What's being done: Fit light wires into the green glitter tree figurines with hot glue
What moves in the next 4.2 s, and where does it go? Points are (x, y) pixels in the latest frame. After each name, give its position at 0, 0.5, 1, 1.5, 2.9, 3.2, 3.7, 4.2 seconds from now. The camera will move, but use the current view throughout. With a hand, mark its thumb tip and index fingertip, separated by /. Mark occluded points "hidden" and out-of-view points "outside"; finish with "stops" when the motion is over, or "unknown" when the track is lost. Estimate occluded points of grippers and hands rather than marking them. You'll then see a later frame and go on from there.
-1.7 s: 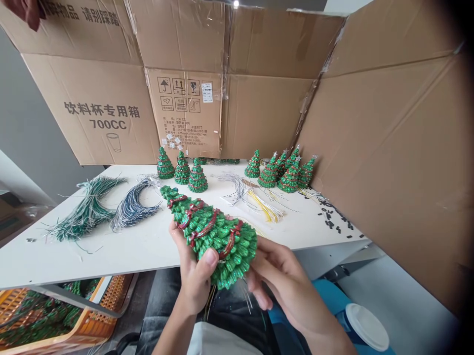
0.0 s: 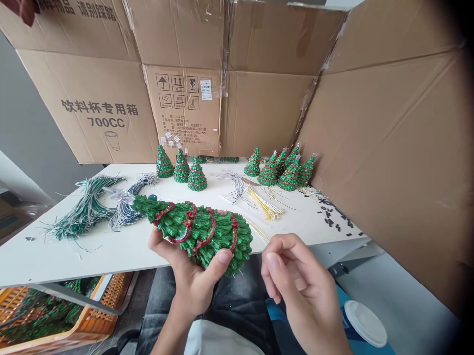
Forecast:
green glitter tree with red garland and wires: (200, 234) (211, 233) (213, 238) (211, 237) (210, 238) (204, 234) (196, 229) (197, 230)
left hand: (225, 244)/(174, 227) (213, 241)/(180, 214) (181, 236)/(181, 213) (180, 231)/(182, 213) (177, 231)/(181, 214) (169, 220)/(186, 207) (164, 215)/(186, 207) (164, 215)/(188, 208)
right hand: (268, 249)/(265, 262) (282, 248)/(281, 254) (296, 221)/(293, 254) (297, 217)/(310, 272) (267, 224)/(270, 230) (275, 219)/(280, 234) (279, 217)/(269, 219) (275, 220)/(268, 217)

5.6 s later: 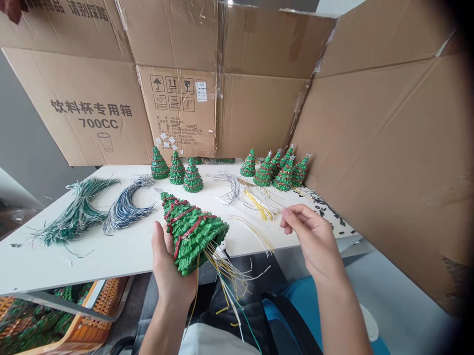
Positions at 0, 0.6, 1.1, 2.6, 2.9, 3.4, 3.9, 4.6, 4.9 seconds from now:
right hand: (280, 206)/(283, 219) (277, 213)/(282, 206) (280, 209)/(285, 211) (277, 217)/(307, 218) (275, 217)/(294, 206) (296, 205)/(287, 197) (284, 209)/(288, 209) (288, 206)/(290, 203) (291, 205)/(292, 195)

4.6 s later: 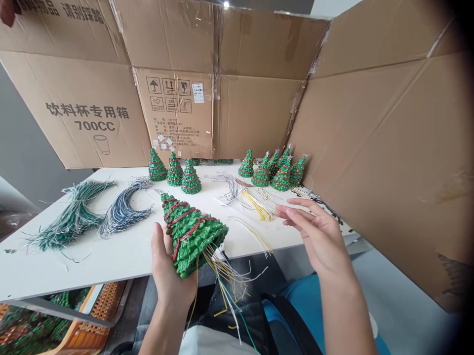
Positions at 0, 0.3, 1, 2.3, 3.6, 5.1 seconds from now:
right hand: (285, 207)/(288, 203) (289, 205)/(290, 195) (292, 205)/(291, 195) (281, 210)/(291, 210) (281, 209)/(289, 210) (296, 208)/(296, 194)

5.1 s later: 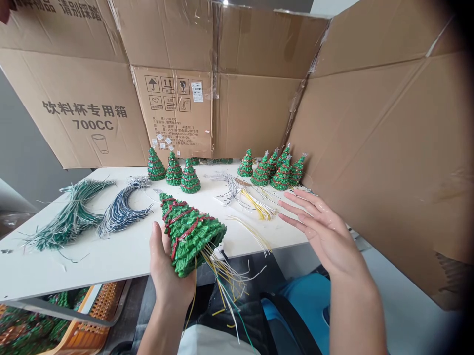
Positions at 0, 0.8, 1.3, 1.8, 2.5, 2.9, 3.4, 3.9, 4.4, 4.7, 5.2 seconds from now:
green glitter tree with red garland and wires: (189, 231) (189, 230) (189, 230) (190, 231) (196, 230) (200, 230) (214, 235) (222, 237) (217, 240) (218, 244) (222, 243)
right hand: (295, 207)/(295, 193) (297, 214)/(297, 194) (299, 212)/(302, 200) (301, 205)/(303, 214) (292, 203)/(278, 228) (227, 245)/(220, 245) (220, 252)/(231, 267) (229, 248)/(227, 258) (222, 257)/(226, 266) (219, 264)/(235, 284) (230, 258)/(229, 278)

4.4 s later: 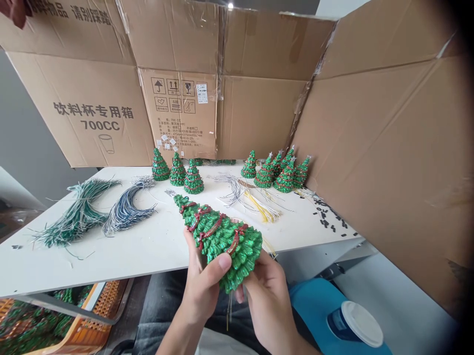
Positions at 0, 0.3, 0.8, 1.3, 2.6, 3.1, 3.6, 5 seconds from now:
green glitter tree with red garland and wires: (221, 242) (223, 246) (227, 245) (227, 246) (227, 248) (228, 251) (235, 257) (231, 252)
right hand: (227, 259)/(231, 269) (223, 266)/(240, 287) (235, 260)/(233, 280) (234, 261)/(234, 279) (236, 263)/(231, 280) (234, 267)/(232, 290) (228, 282)/(237, 297) (226, 280)/(234, 270)

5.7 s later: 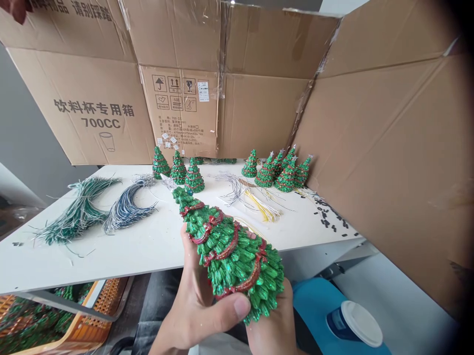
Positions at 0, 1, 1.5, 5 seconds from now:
green glitter tree with red garland and wires: (233, 256) (231, 250) (227, 246) (137, 222)
left hand: (244, 304)/(202, 211) (245, 275)/(202, 218) (239, 260)/(205, 222) (132, 216)/(101, 218)
right hand: (225, 284)/(231, 282) (230, 280)/(232, 261) (244, 262)/(233, 257) (201, 267)/(199, 272)

